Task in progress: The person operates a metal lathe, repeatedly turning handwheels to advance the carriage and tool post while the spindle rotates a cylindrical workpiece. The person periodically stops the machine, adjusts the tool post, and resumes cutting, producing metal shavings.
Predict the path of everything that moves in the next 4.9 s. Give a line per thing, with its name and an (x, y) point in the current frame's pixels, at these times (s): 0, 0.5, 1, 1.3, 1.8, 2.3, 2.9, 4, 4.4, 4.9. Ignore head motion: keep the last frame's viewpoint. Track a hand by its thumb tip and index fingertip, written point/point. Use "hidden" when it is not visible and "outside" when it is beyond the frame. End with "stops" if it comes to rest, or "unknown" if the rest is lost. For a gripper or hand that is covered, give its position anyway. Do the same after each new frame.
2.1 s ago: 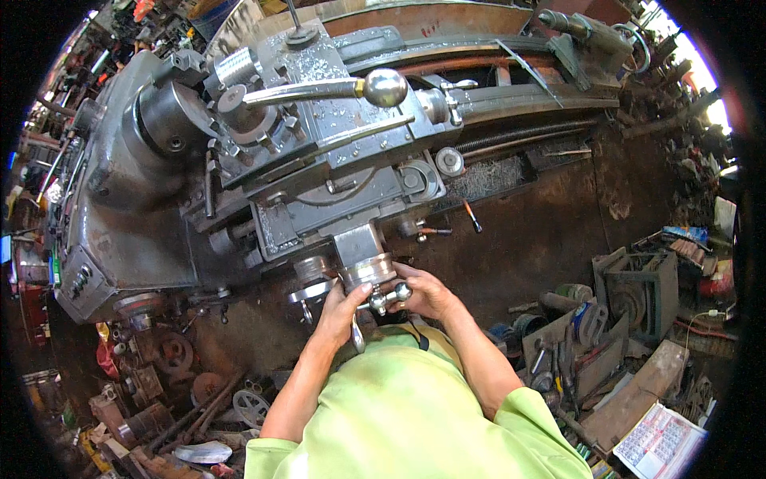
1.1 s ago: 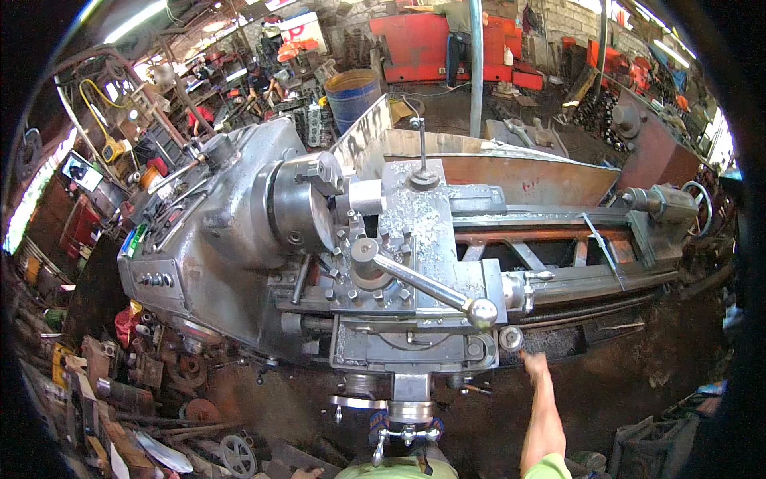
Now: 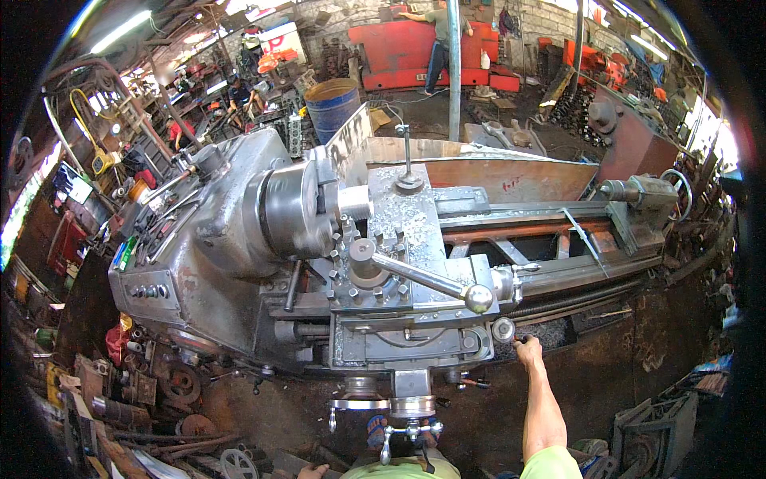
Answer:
chrome ball-crank cross-slide handwheel: (413, 430) (413, 430) (413, 430) (421, 428) (405, 428) (422, 427) (420, 427) (419, 428) (419, 428) (429, 427)
orange lever with black grip: (521, 342) (525, 345) hidden hidden hidden hidden hidden (520, 370) (510, 372) (510, 372)
left hand: (327, 465)/(318, 466) (321, 450)/(307, 445) (261, 385)/(255, 373) (176, 291)/(163, 276) (182, 283)/(171, 268) (181, 284)/(172, 269) (179, 280)/(170, 267) (178, 283)/(161, 265) (181, 283)/(166, 265) (183, 284)/(170, 267)
right hand: (516, 344)/(523, 339) (520, 352)/(534, 342) (494, 405)/(502, 397) (447, 437)/(451, 434) (410, 448)/(414, 450) (449, 437)/(459, 443) (447, 437)/(460, 442) (516, 384)/(537, 369) (496, 413)/(504, 407) (452, 433)/(464, 423)

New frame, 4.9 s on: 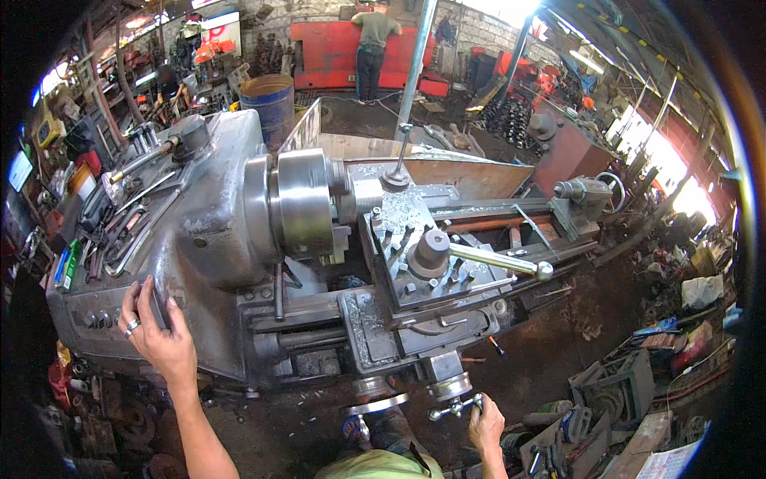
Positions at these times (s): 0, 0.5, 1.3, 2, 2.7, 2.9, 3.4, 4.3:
left hand: (164, 304)/(146, 279) (165, 305)/(148, 280) (166, 306)/(149, 282) (167, 308)/(149, 284) (167, 307)/(150, 282) (168, 305)/(150, 281) (387, 411)/(372, 392) (434, 401)/(427, 391)
right hand: (473, 408)/(480, 396) (457, 425)/(466, 420) (463, 417)/(459, 408) (449, 415)/(473, 390) (456, 402)/(447, 400) (460, 396)/(431, 403) (467, 409)/(467, 385) (454, 408)/(443, 386)

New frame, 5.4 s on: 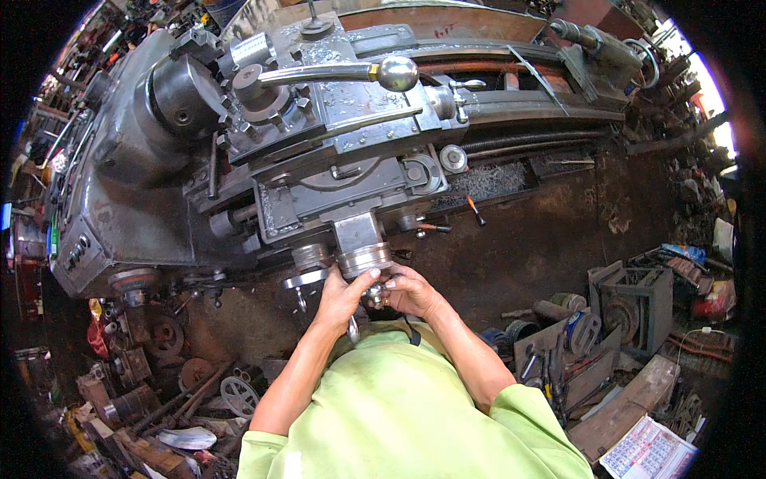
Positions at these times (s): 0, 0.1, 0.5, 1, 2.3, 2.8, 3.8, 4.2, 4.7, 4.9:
left hand: (376, 271)/(362, 257) (376, 271)/(363, 258) (375, 271)/(363, 256) (361, 271)/(350, 254) (332, 268)/(340, 260) (359, 273)/(369, 264) (370, 276)/(362, 260) (371, 273)/(358, 257) stops
right hand: (391, 283)/(371, 266) (390, 283)/(371, 267) (388, 283)/(371, 267) (354, 316)/(356, 329) (379, 303)/(390, 297) (379, 288)/(391, 252) (383, 286)/(374, 262) (384, 284)/(374, 261) (382, 283)/(372, 264) (394, 274)/(380, 259)

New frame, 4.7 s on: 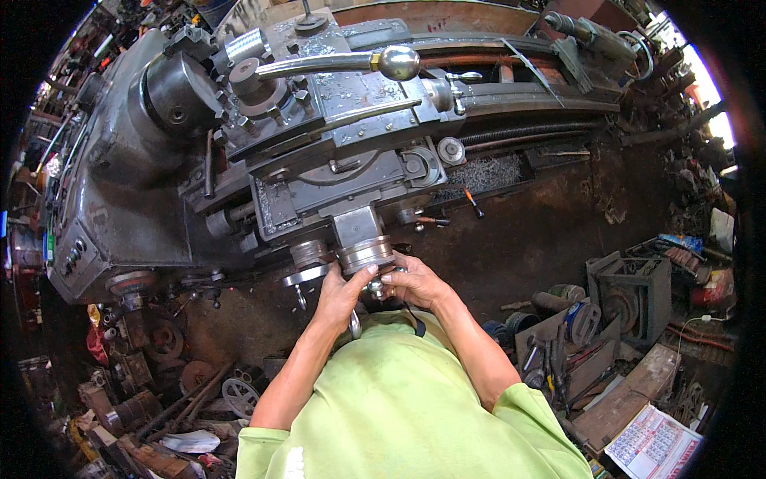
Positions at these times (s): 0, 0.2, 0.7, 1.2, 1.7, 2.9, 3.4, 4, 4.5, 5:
chrome ball-crank cross-slide handwheel: (373, 284) (375, 283) (378, 285) (378, 285) (378, 285) (378, 285) (378, 285) (387, 284) (391, 281) (396, 281)
orange lever with black grip: (474, 204) (474, 204) (473, 203) (476, 165) (477, 168) hidden hidden hidden hidden hidden
left hand: (370, 267)/(358, 252) (368, 268)/(355, 255) (323, 298)/(325, 295) (307, 311)/(309, 310) (305, 312)/(309, 312) (249, 298)/(245, 292) (92, 231)/(73, 225) (95, 231)/(78, 225) stops
right hand: (383, 277)/(372, 258) (394, 268)/(380, 253) (467, 213)/(474, 214) (471, 164)/(479, 167) (471, 168)/(479, 169) (472, 200)/(484, 193) (451, 267)/(461, 258) (374, 300)/(417, 264) (377, 296)/(419, 258) (379, 296)/(420, 258)

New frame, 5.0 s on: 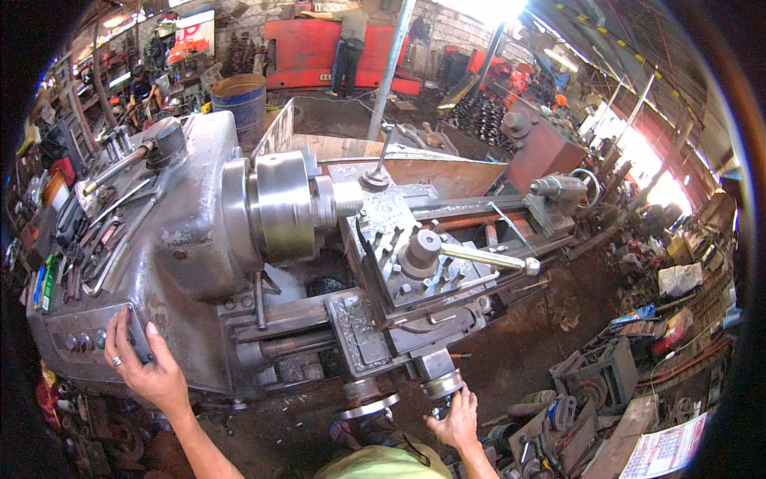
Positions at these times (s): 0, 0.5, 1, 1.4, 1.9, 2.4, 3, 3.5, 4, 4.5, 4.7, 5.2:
orange lever with black grip: hidden hidden hidden hidden hidden hidden (483, 317) (476, 350) stops
right hand: (428, 419)/(459, 386) (440, 423)/(469, 398) (433, 422)/(441, 428) (423, 423)/(432, 430) (444, 423)/(456, 427) (455, 396)/(455, 394) (477, 321)/(478, 317) (470, 369)/(481, 356) (465, 404)/(469, 392) (443, 408)/(458, 394) (440, 404)/(446, 403) (467, 399)/(470, 393)

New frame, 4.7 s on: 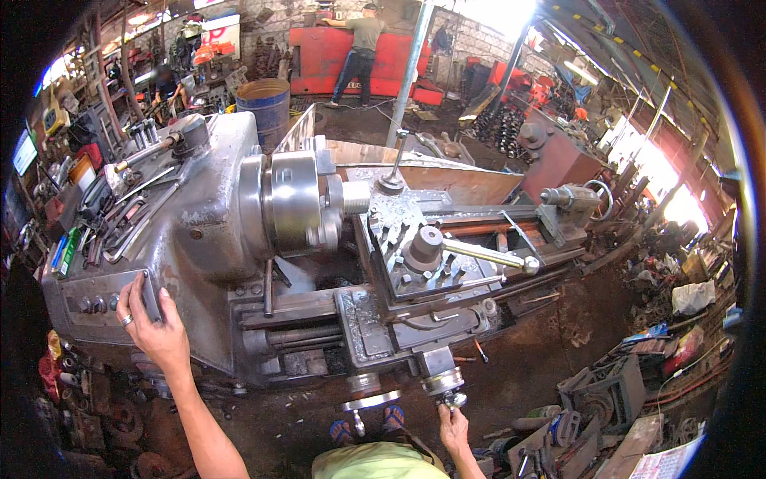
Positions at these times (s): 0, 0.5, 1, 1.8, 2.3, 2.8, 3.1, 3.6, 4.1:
right hand: (441, 406)/(448, 406) (468, 402)/(471, 397) (442, 413)/(456, 397) (438, 412)/(453, 396) (437, 412)/(453, 398) (435, 414)/(452, 397) (435, 415)/(452, 396) (434, 416)/(450, 398) (430, 417)/(444, 398)

